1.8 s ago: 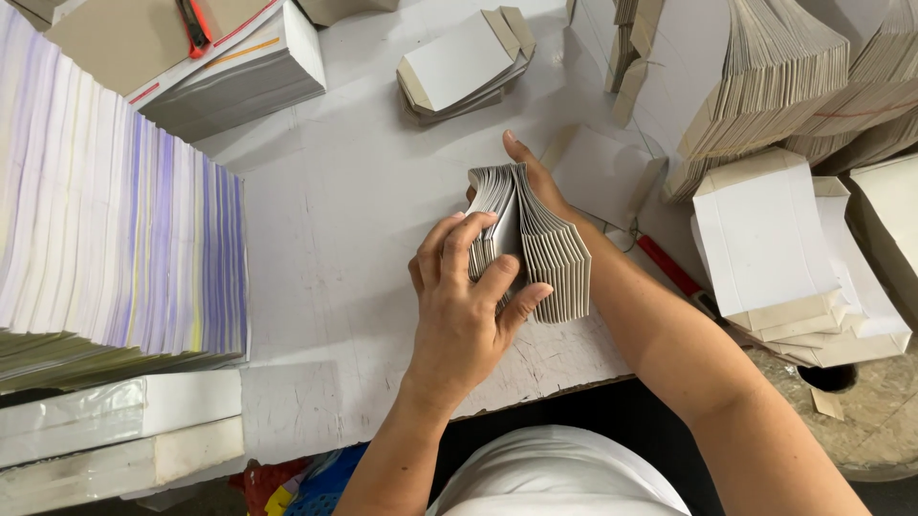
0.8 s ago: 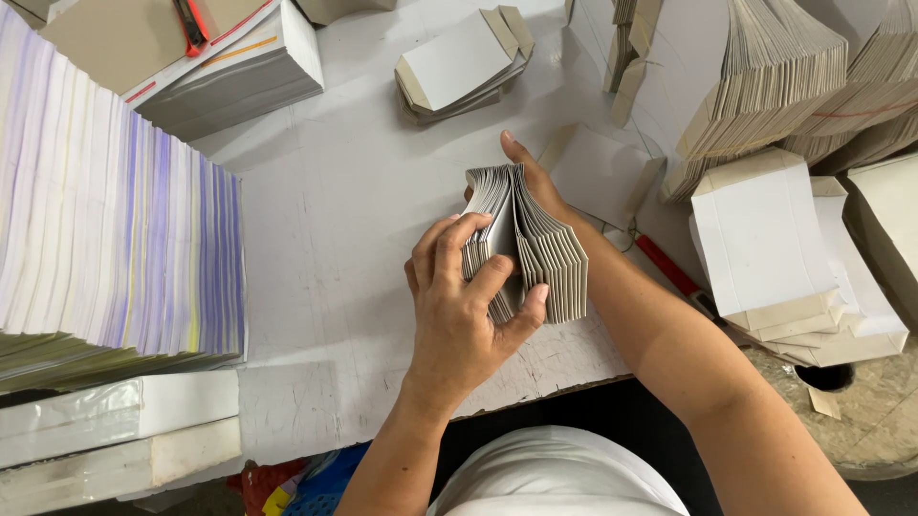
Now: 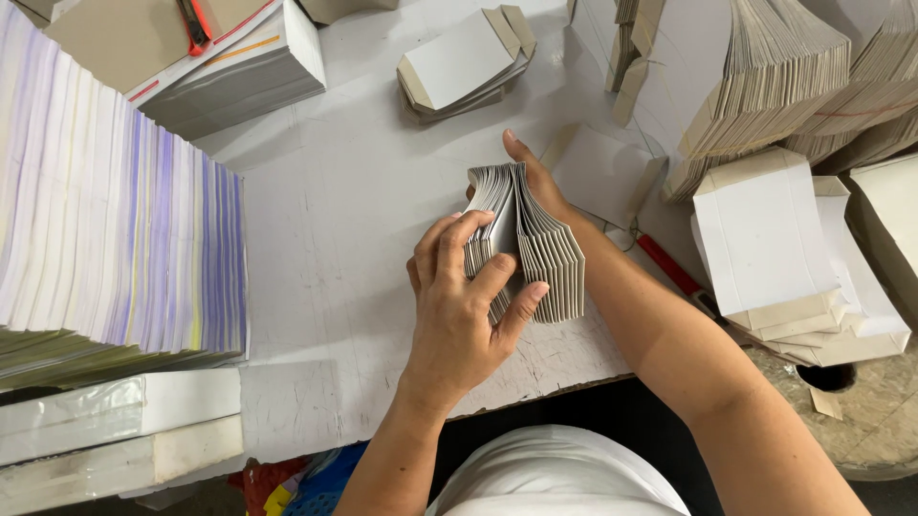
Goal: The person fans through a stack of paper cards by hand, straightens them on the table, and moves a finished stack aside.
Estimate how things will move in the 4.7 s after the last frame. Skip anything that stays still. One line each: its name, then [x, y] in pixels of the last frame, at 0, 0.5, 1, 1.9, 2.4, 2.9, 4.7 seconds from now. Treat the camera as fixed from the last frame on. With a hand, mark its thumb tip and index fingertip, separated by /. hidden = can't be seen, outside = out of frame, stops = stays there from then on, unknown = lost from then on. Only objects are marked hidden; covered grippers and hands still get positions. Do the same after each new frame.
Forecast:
thick stack of paper cards: [522, 236] [526, 234] [520, 234] [519, 235] [517, 233] [512, 230] [416, 201]
left hand: [549, 289]/[516, 274] [515, 282]/[503, 241] [571, 302]/[526, 285] [560, 294]/[524, 288] [530, 290]/[527, 274] [569, 300]/[533, 293] [387, 212]/[343, 174]
right hand: [505, 135]/[477, 189] [507, 133]/[478, 186] [505, 135]/[476, 189] [507, 134]/[481, 190] [507, 134]/[478, 186] [512, 138]/[480, 162] [425, 116]/[421, 85]

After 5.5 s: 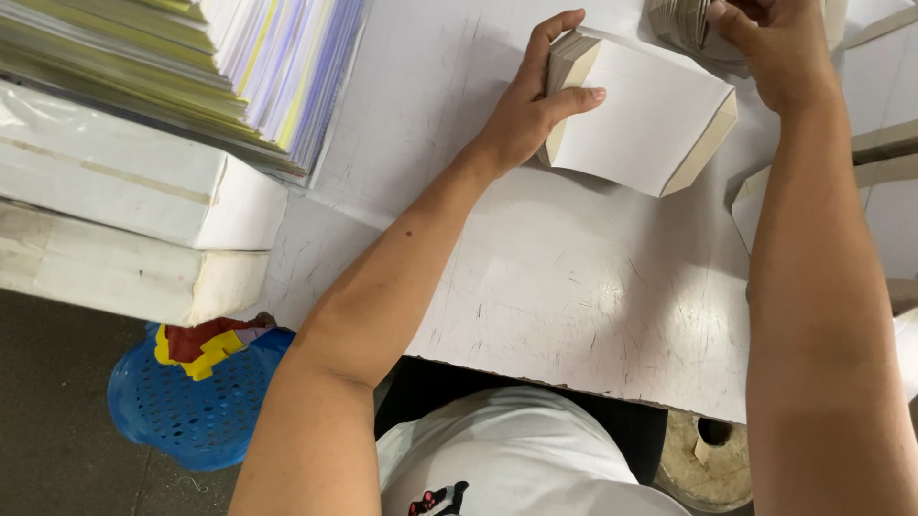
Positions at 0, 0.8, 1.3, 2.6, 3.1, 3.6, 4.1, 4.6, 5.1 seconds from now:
thick stack of paper cards: [635, 115] [638, 110] [599, 74] [672, 116] [668, 114] [675, 127] [676, 127] [678, 143] [690, 117]
single white paper card: hidden [734, 9] [686, 99] hidden hidden hidden hidden hidden hidden
left hand: [599, 99]/[580, 14] [605, 89]/[589, 6] [598, 84]/[595, 12] [626, 163]/[599, 10] [616, 158]/[609, 7] [612, 163]/[630, 33] [644, 167]/[629, 24] [642, 179]/[637, 94] [678, 150]/[630, 30]
right hand: [711, 7]/outside [773, 40]/[775, 49] [588, 127]/[607, 130] [660, 182]/[792, 71] [710, 159]/[896, 94] [809, 133]/[795, 81] [821, 150]/[757, 77] [835, 143]/[751, 107] [832, 146]/[765, 75]

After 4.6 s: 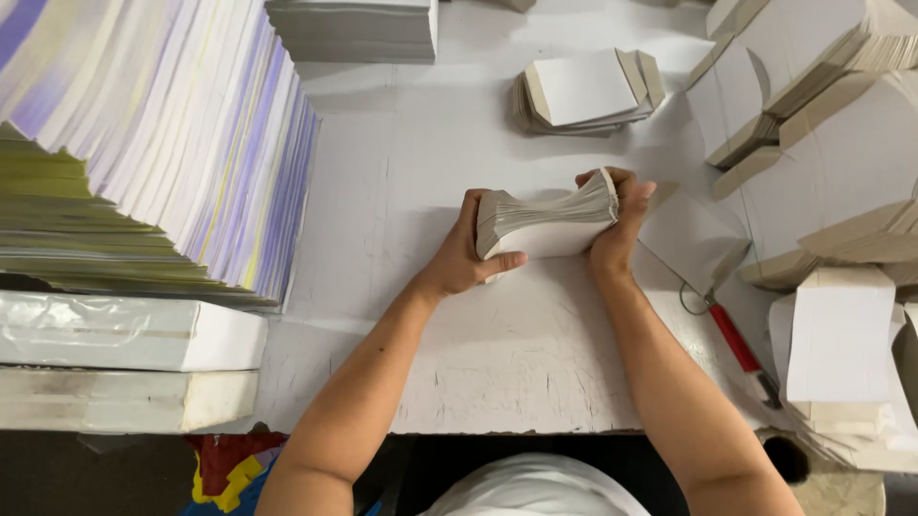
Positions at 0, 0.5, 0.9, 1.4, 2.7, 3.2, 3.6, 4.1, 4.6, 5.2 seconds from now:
thick stack of paper cards: [546, 224] [541, 206] [542, 205] [536, 194] [537, 200] [524, 212] [526, 210] [531, 209] [535, 196] [540, 205]
rubber band: [696, 297] [696, 297] [696, 297] [696, 297] [628, 198] [566, 178] [524, 165] [543, 167] [547, 175] [551, 183]
left hand: [526, 260]/[502, 199] [535, 234]/[470, 165] [519, 246]/[489, 185] [521, 227]/[461, 155] [508, 238]/[478, 168] [514, 242]/[445, 150] [506, 233]/[478, 168] [510, 233]/[479, 172] [522, 226]/[470, 152] [520, 237]/[497, 192]
right hand: [655, 190]/[596, 179] [647, 195]/[593, 155] [642, 191]/[585, 155] [635, 201]/[589, 150] [634, 197]/[639, 188] [467, 251]/[443, 169] [526, 241]/[509, 161] [575, 261]/[572, 175] [560, 226]/[601, 166] [551, 221]/[587, 155]

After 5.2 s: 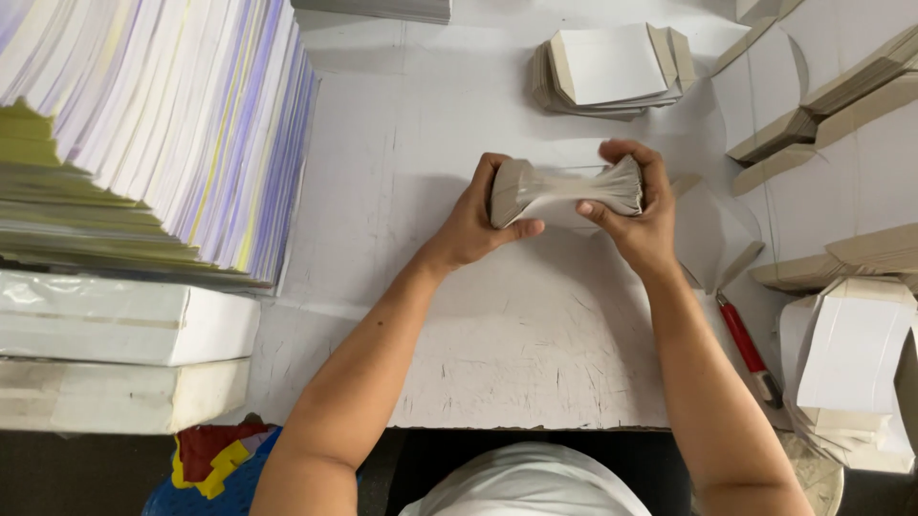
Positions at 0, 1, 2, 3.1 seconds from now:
thick stack of paper cards: [565, 192] [553, 199] [545, 197] [538, 229]
rubber band: [574, 168] [568, 165] [565, 161] [572, 194]
left hand: [542, 226]/[519, 173] [474, 194]/[498, 174] [507, 214]/[474, 141] [525, 240]/[504, 200]
right hand: [575, 210]/[622, 142] [554, 233]/[605, 154] [563, 229]/[595, 156] [556, 249]/[577, 221]

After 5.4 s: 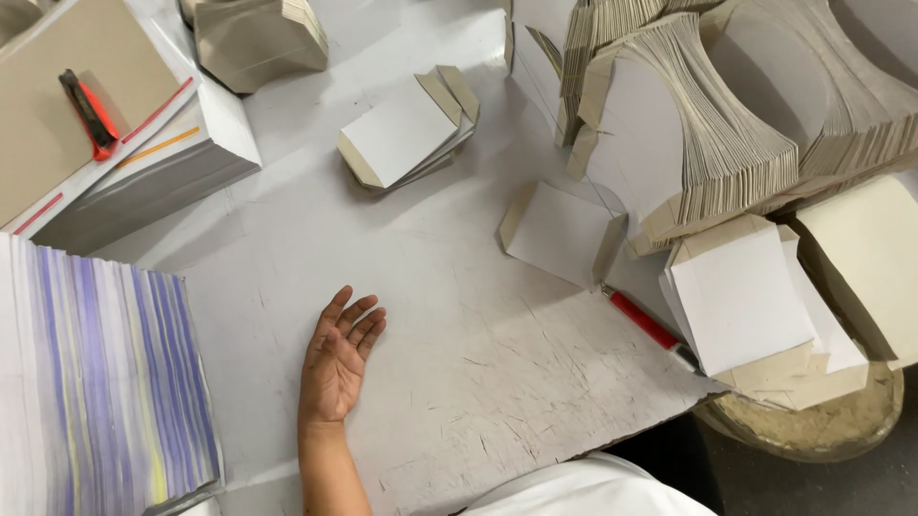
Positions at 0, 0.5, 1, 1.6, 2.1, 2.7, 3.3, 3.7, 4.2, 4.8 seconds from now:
loose paper card with folded flaps: [562, 234] [562, 234] [562, 234] [562, 234] [562, 234] [562, 234] [562, 234] [565, 226] [662, 312] [771, 294]
left hand: [334, 331]/[351, 292] [334, 319]/[353, 283] [334, 320]/[355, 281] [338, 346]/[359, 305] [379, 340]/[379, 312] [384, 353]/[371, 370] [489, 372]/[475, 374] [606, 275]/[579, 242] [665, 389]/[646, 368] [737, 433]/[803, 361]

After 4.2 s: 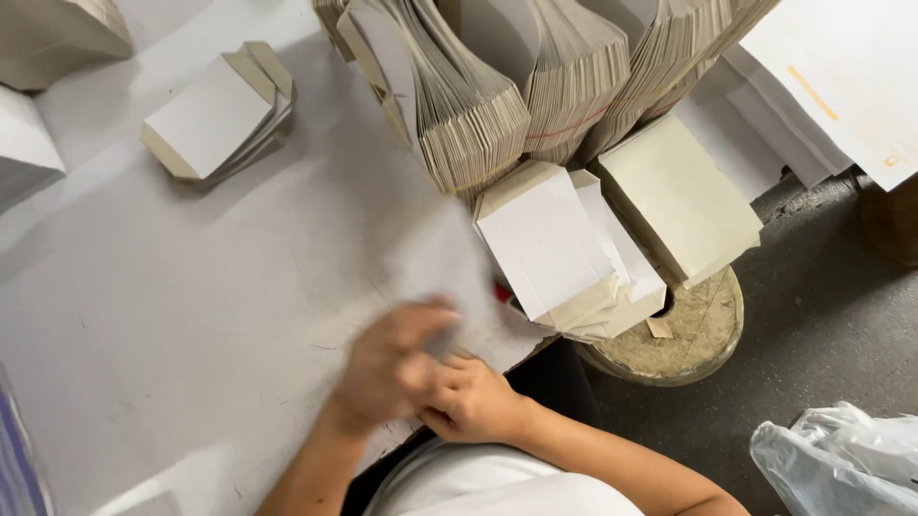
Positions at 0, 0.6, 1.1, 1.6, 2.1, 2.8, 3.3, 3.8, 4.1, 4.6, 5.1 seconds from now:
loose paper card with folded flaps: [438, 272] [572, 241] [583, 235] [595, 266] stops
red utility knife with silver end: [502, 292] [502, 292] [502, 292] [502, 292] [502, 292] [496, 259] [511, 260] stops
left hand: [444, 344]/[426, 328] [561, 374]/[607, 299] [582, 370]/[634, 280] [344, 456]/[322, 416] [246, 514]/[222, 486] [247, 510]/[239, 491] [270, 488]/[275, 501] [243, 493]/outside [237, 497]/outside [232, 501]/outside [242, 503]/outside
right hand: [422, 406]/[420, 393] [422, 411]/[414, 396] [426, 418]/[413, 408] [421, 420]/[417, 417] [423, 395]/[429, 396] [502, 307]/[472, 280] [475, 319]/[457, 314] [474, 309]/[469, 300] [365, 395]/[347, 364] [317, 441]/[321, 437] [310, 435]/[320, 433]

